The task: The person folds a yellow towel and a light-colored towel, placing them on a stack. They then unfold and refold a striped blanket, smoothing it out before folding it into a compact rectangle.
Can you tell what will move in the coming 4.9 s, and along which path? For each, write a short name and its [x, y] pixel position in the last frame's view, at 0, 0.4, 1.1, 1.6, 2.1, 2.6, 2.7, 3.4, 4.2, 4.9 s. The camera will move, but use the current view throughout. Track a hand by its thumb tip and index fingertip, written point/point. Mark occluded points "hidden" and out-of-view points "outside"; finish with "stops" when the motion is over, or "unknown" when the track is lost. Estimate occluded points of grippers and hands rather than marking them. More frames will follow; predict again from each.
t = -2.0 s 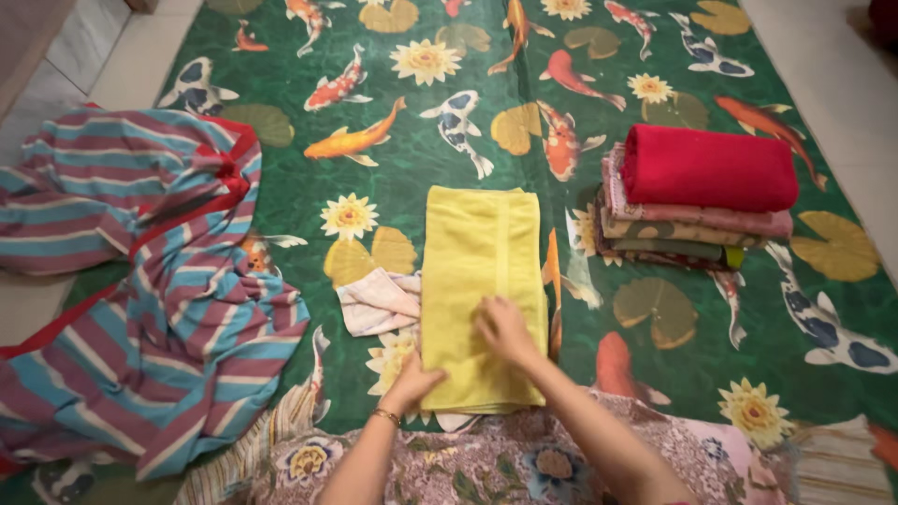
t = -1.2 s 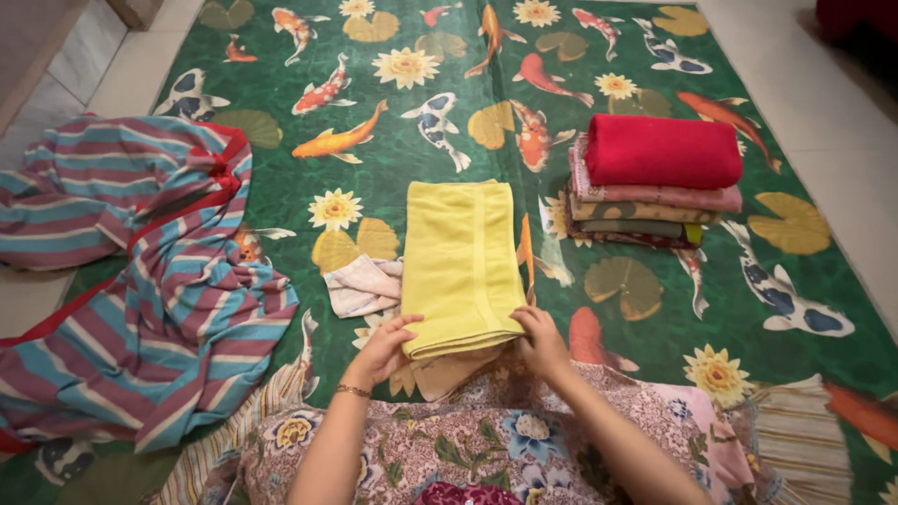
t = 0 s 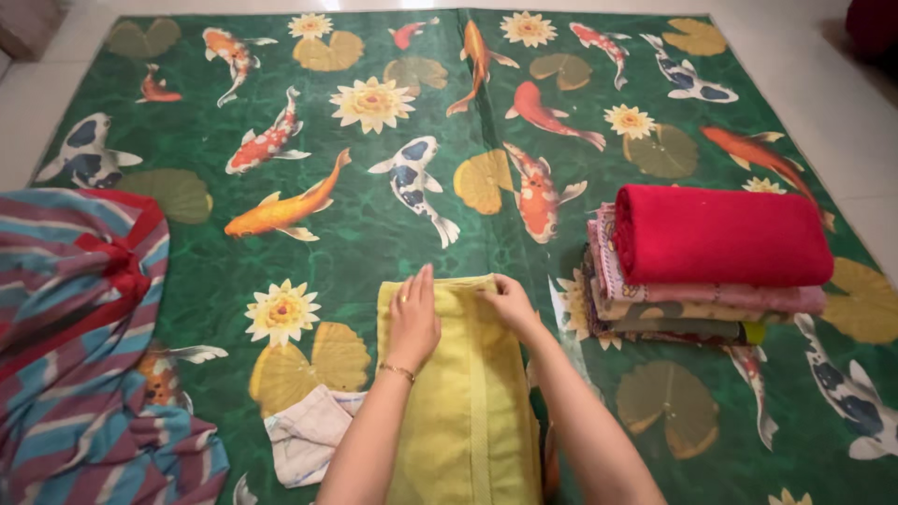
yellow towel: [457, 400] [451, 386] [450, 403] [447, 418] [450, 438] [466, 456] [467, 456] [474, 428] [448, 390] [458, 393]
left hand: [430, 314]/[427, 270] [386, 278]/[393, 280] [420, 316]/[406, 285] [442, 346]/[429, 311] [448, 428]/[436, 393] outside/[424, 494] outside [402, 498]/[411, 473] [384, 426]/[378, 417] [466, 445]/[465, 413]
right hand: [478, 293]/[475, 285] [486, 270]/[481, 267] [482, 294]/[500, 280] [444, 345]/[448, 315] [448, 410]/[455, 374] outside/[527, 490] outside [560, 497]/[544, 483] [525, 394]/[524, 394] [469, 432]/[463, 396]

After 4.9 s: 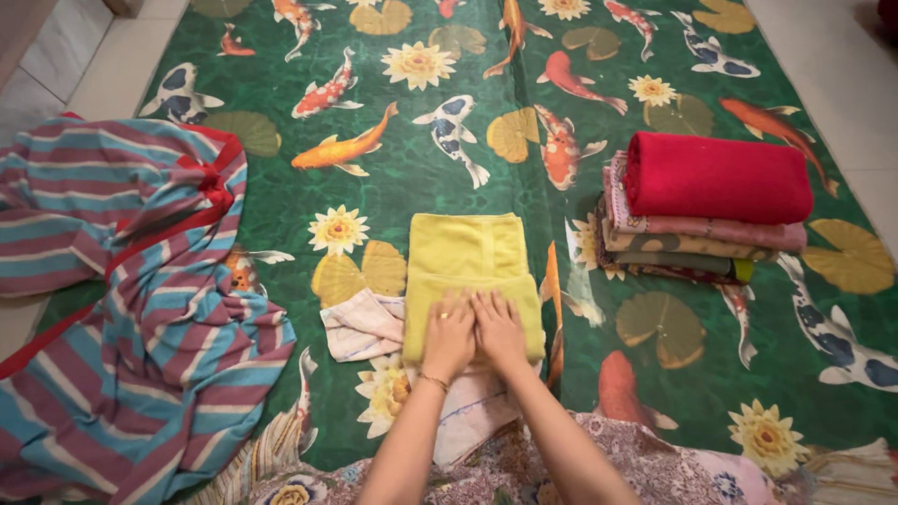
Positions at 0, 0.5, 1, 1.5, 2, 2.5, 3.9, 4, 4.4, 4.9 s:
yellow towel: [470, 288] [460, 292] [464, 334] [471, 372] [475, 361] [467, 317] [468, 330] [469, 330] [473, 327] [467, 333]
left hand: [474, 325]/[475, 302] [466, 331]/[438, 292] [464, 373]/[437, 329] [467, 412]/[443, 363] [430, 346]/[433, 361] [417, 325]/[419, 327] [406, 290]/[399, 297] [407, 287]/[400, 294] [428, 294]/[419, 280] [457, 320]/[434, 295]
right hand: [477, 320]/[474, 291] [483, 337]/[500, 296] [500, 401]/[497, 340] [516, 419]/[500, 382] [524, 358]/[517, 348] [525, 295]/[516, 300] [529, 292]/[530, 299] [528, 292]/[532, 301] [513, 287]/[527, 270] [486, 313]/[508, 291]

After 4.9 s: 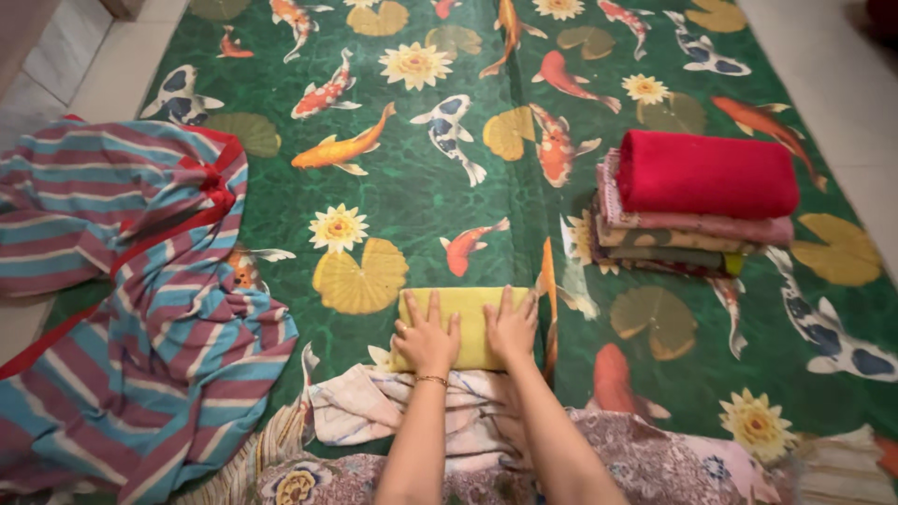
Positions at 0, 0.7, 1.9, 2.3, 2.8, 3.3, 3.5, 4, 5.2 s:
yellow towel: [466, 328] [500, 362] [766, 286] [758, 284] [728, 301] [708, 343] stops
pale pink checked towel: [456, 412] [456, 412] [456, 412] [456, 412] [456, 412] [456, 412] [442, 424] [479, 398] [424, 331]
left hand: [456, 315]/[434, 291] [439, 327]/[426, 307] [661, 346]/[672, 290] [657, 341]/[666, 287] [617, 342]/[624, 297] [489, 387]/[479, 338] [451, 439]/[441, 371] [408, 377]/[406, 362] [418, 382]/[416, 353]
right hand: [486, 308]/[508, 285] [525, 315]/[531, 294] [674, 321]/[697, 292] [673, 317]/[695, 289] [667, 322]/[698, 305] [527, 365]/[536, 342] [491, 417]/[505, 389] [534, 366]/[535, 352] [500, 354]/[516, 342]

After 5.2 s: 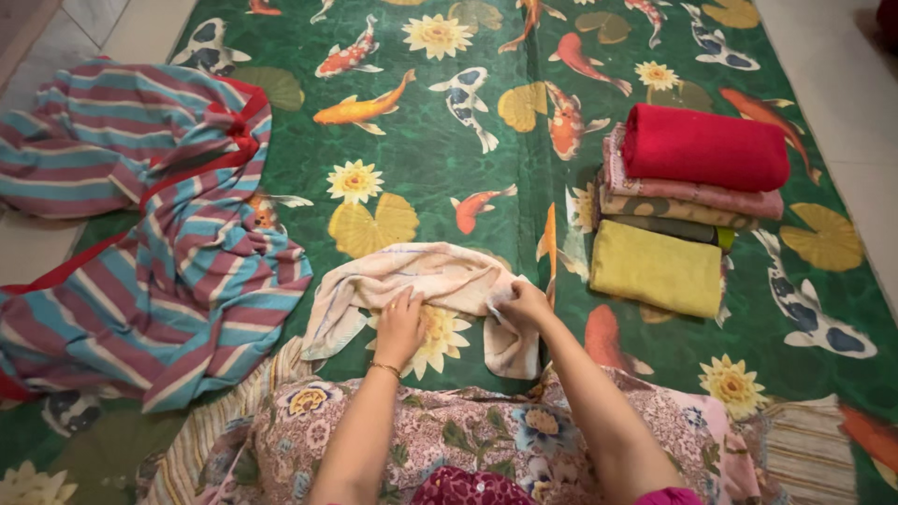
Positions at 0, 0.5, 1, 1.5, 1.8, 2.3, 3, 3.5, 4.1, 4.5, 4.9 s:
pale pink checked towel: [428, 281] [443, 292] [485, 280] [502, 288] [474, 292] [453, 261] [449, 271] [460, 272] [453, 277] [465, 271] [457, 259]
left hand: [421, 319]/[421, 293] [426, 328]/[422, 319] [339, 267]/[341, 255] [185, 266]/[190, 254] [207, 209]/[208, 203] [364, 257]/[343, 232] [300, 312]/[288, 328] [294, 307]/[287, 291] [293, 291]/[279, 277] [428, 278]/[423, 273] [452, 286]/[448, 282]
right hand: [496, 305]/[511, 297] [540, 286]/[548, 277] [633, 250]/[643, 253] [779, 251]/[776, 254] [714, 218]/[711, 216] [559, 253]/[573, 232] [604, 314]/[634, 314] [636, 306]/[638, 313] [617, 308]/[620, 307] [506, 279]/[512, 272] [463, 289]/[467, 285]

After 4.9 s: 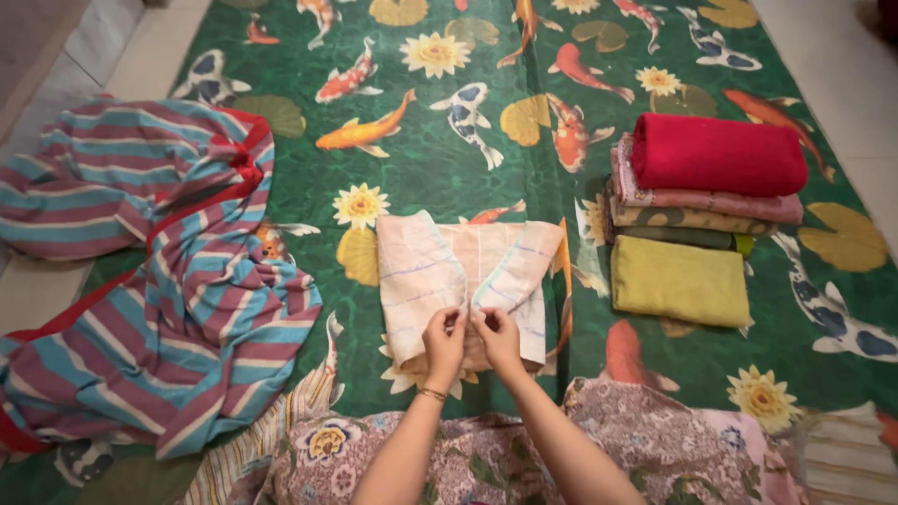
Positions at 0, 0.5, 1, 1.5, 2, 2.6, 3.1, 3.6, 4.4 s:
pale pink checked towel: [466, 288] [466, 289] [470, 290] [477, 302] [499, 334] [540, 372] [558, 339] [524, 331] [485, 325]
left hand: [462, 316]/[458, 312] [467, 319]/[465, 312] [474, 324]/[473, 320] [485, 329]/[487, 311] [516, 332]/[515, 320] [529, 347]/[517, 334] [456, 324]/[457, 316] [424, 289]/[415, 286] [370, 258]/[373, 256]
right hand: [474, 318]/[478, 314] [475, 316]/[477, 312] [485, 318]/[486, 312] [503, 333]/[501, 322] [538, 320]/[532, 310] [584, 282]/[577, 281] [651, 254]/[645, 249] [667, 248]/[666, 241] [600, 220]/[596, 214]

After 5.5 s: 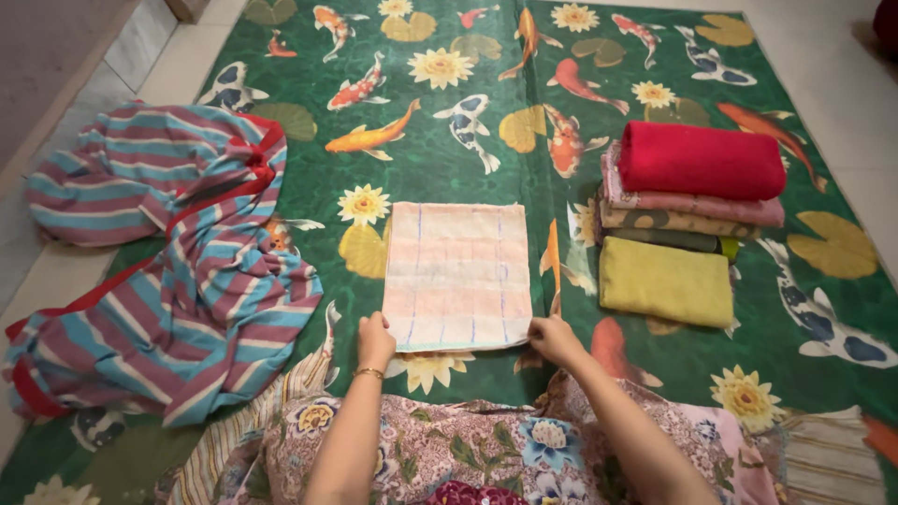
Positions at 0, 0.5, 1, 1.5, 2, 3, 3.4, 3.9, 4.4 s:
left hand: [382, 329]/[385, 320] [471, 299]/[471, 276] [441, 298]/[419, 273] [440, 307]/[420, 281] [444, 309]/[421, 287] [457, 250]/[446, 225] [425, 209]/[421, 189] [395, 195]/[396, 195] [379, 226]/[384, 223]
right hand: [531, 343]/[532, 336] [474, 307]/[475, 282] [493, 311]/[511, 283] [498, 313]/[517, 287] [499, 316]/[520, 297] [464, 252]/[473, 232] [507, 215]/[517, 197] [529, 201]/[529, 199] [533, 228]/[531, 223]

